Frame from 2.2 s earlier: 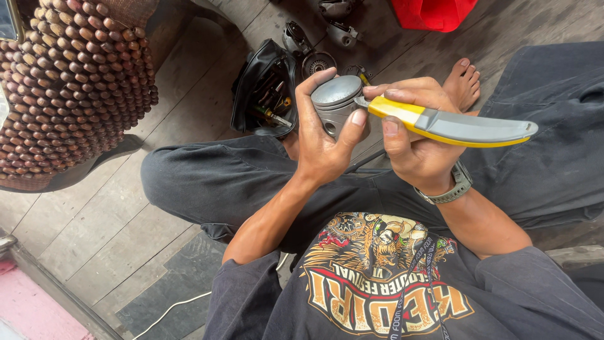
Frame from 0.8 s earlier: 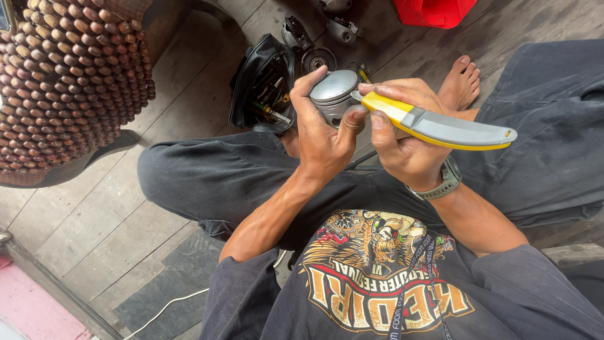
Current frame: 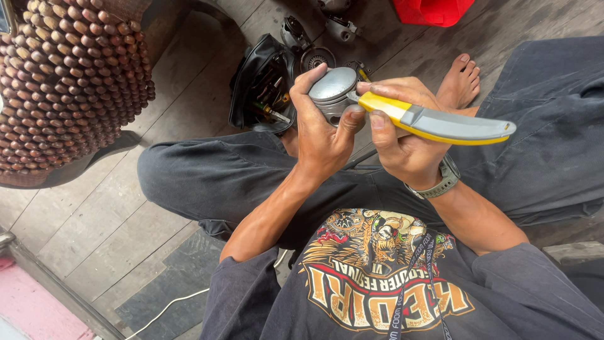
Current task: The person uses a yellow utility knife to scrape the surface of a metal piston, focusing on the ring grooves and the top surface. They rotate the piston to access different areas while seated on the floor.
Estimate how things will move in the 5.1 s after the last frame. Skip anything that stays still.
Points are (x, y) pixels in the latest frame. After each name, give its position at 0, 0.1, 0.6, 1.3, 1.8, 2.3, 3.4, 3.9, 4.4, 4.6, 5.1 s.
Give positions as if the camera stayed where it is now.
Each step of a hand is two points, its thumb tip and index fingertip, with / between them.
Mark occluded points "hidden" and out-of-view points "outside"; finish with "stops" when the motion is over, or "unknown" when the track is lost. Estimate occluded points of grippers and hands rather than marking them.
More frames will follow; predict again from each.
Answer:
metal piston: (335, 97) (334, 97) (334, 97) (334, 100) (335, 99) (340, 103) (345, 116) (344, 109) (341, 112) (346, 112) (346, 109)
yellow and grey utility knife: (432, 122) (432, 121) (435, 121) (440, 121) (439, 121) (463, 113) (484, 107) (465, 95) (463, 107) (462, 116) (461, 123)
left hand: (356, 111)/(320, 68) (357, 110)/(319, 69) (358, 108)/(318, 71) (366, 113)/(326, 69) (364, 113)/(328, 66) (370, 123)/(338, 71) (356, 133)/(344, 80) (340, 122)/(346, 53) (356, 130)/(349, 63) (365, 130)/(356, 70) (368, 125)/(351, 70)
right hand: (376, 111)/(375, 90) (377, 109)/(378, 87) (378, 109)/(383, 84) (380, 112)/(378, 88) (381, 115)/(376, 91) (406, 108)/(404, 89) (422, 98)/(431, 71) (401, 97)/(412, 77) (388, 119)/(397, 98) (385, 126)/(398, 105) (387, 124)/(399, 105)

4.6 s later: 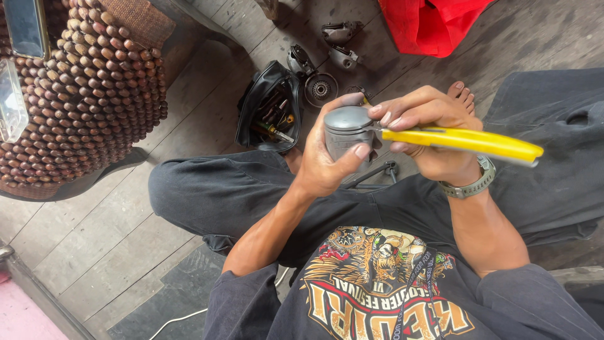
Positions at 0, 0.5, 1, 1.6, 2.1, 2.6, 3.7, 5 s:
yellow and grey utility knife: (455, 140) (454, 146) (448, 149) (446, 151) (439, 152) (436, 150) (434, 154) (429, 155)
left hand: (366, 151)/(357, 96) (369, 146)/(353, 96) (370, 143)/(350, 96) (370, 142)/(349, 96) (370, 140)/(344, 97) (371, 139)/(343, 98) (380, 144)/(342, 95) (371, 137)/(336, 93)
right hand: (385, 147)/(396, 128) (386, 146)/(397, 129) (381, 147)/(393, 132) (378, 148)/(390, 133) (370, 144)/(380, 134) stops

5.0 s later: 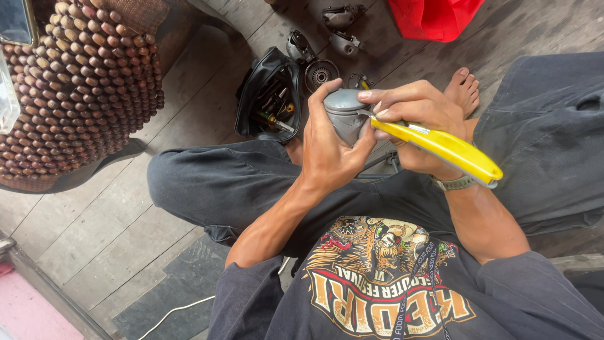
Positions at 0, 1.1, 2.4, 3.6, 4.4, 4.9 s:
metal piston: (346, 115) (345, 115) (342, 115) (348, 120) (356, 130) (355, 130)
yellow and grey utility knife: (434, 144) (429, 141) (436, 138) (476, 123) (500, 123) (493, 124)
left hand: (373, 125)/(337, 80) (374, 128)/(333, 79) (369, 126)/(331, 80) (371, 129)/(339, 80) (370, 141)/(358, 86) (368, 143)/(358, 86)
right hand: (370, 130)/(380, 120) (363, 129)/(370, 118) (367, 127)/(376, 118) (406, 124)/(409, 108) (426, 126)/(427, 109) (421, 128)/(423, 112)

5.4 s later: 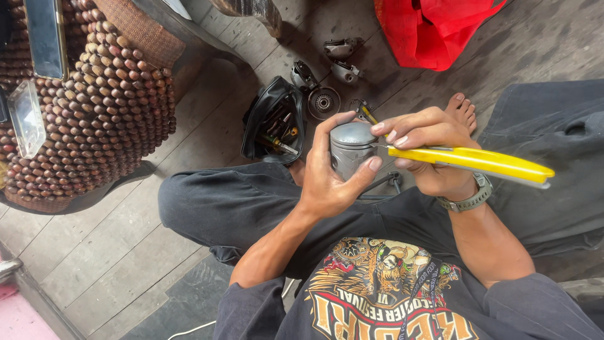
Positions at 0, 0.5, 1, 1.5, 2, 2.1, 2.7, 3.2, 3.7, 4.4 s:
metal piston: (353, 149) (350, 148) (348, 146) (346, 143) (349, 145) (348, 144) (344, 142) (346, 142) (344, 137) (341, 138)
yellow and grey utility knife: (464, 160) (449, 168) (441, 162) (443, 168) (438, 165) (442, 167) (501, 145) (440, 153) (439, 146) (433, 152)
left hand: (375, 163)/(350, 114) (376, 159)/(347, 116) (373, 158)/(343, 117) (371, 153)/(339, 113) (376, 160)/(344, 116) (374, 156)/(342, 113) (370, 150)/(337, 110) (366, 151)/(339, 110) (360, 148)/(335, 109) (357, 149)/(335, 110)
right hand: (394, 161)/(400, 148) (379, 159)/(385, 151) (376, 155)/(383, 147) (378, 154)/(385, 147) (371, 153)/(380, 146) (374, 154)/(384, 147) (431, 140)/(443, 122) (395, 147)/(413, 128) (392, 149)/(401, 131) (379, 150)/(389, 129)

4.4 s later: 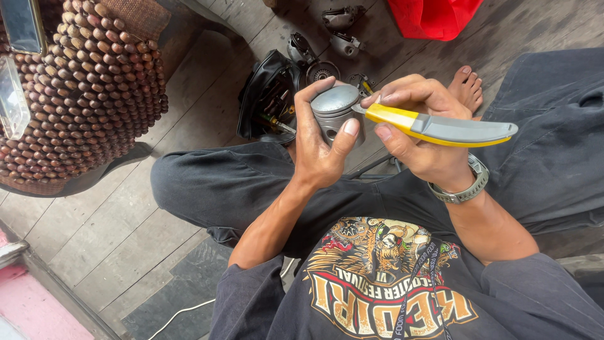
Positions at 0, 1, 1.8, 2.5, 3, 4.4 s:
yellow and grey utility knife: (436, 127) (426, 122) (425, 126) (428, 132) (425, 132) (451, 142)
left hand: (354, 125)/(331, 83) (362, 117)/(326, 80) (363, 113)/(323, 81) (364, 121)/(325, 81) (364, 119)/(324, 81) (363, 151)/(338, 88)
right hand: (378, 125)/(389, 102) (372, 117)/(385, 103) (375, 113)/(389, 104) (374, 121)/(383, 107) (373, 122)/(385, 107) (410, 129)/(425, 106)

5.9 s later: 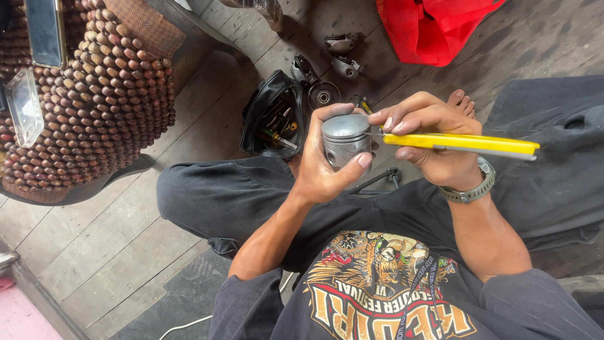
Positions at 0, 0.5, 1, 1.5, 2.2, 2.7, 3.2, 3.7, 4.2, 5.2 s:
yellow and grey utility knife: (457, 144) (460, 149) (453, 157) (450, 155) (441, 168) (446, 160) (440, 161) (442, 168) stops
right hand: (398, 154)/(398, 131) (397, 156)/(401, 136) (389, 152)/(394, 139) (385, 149)/(393, 139) (378, 156)/(388, 145) (380, 153)/(390, 142) (372, 157)/(382, 144) (378, 155)/(387, 142) (374, 156)/(384, 143) (372, 158)/(384, 145)

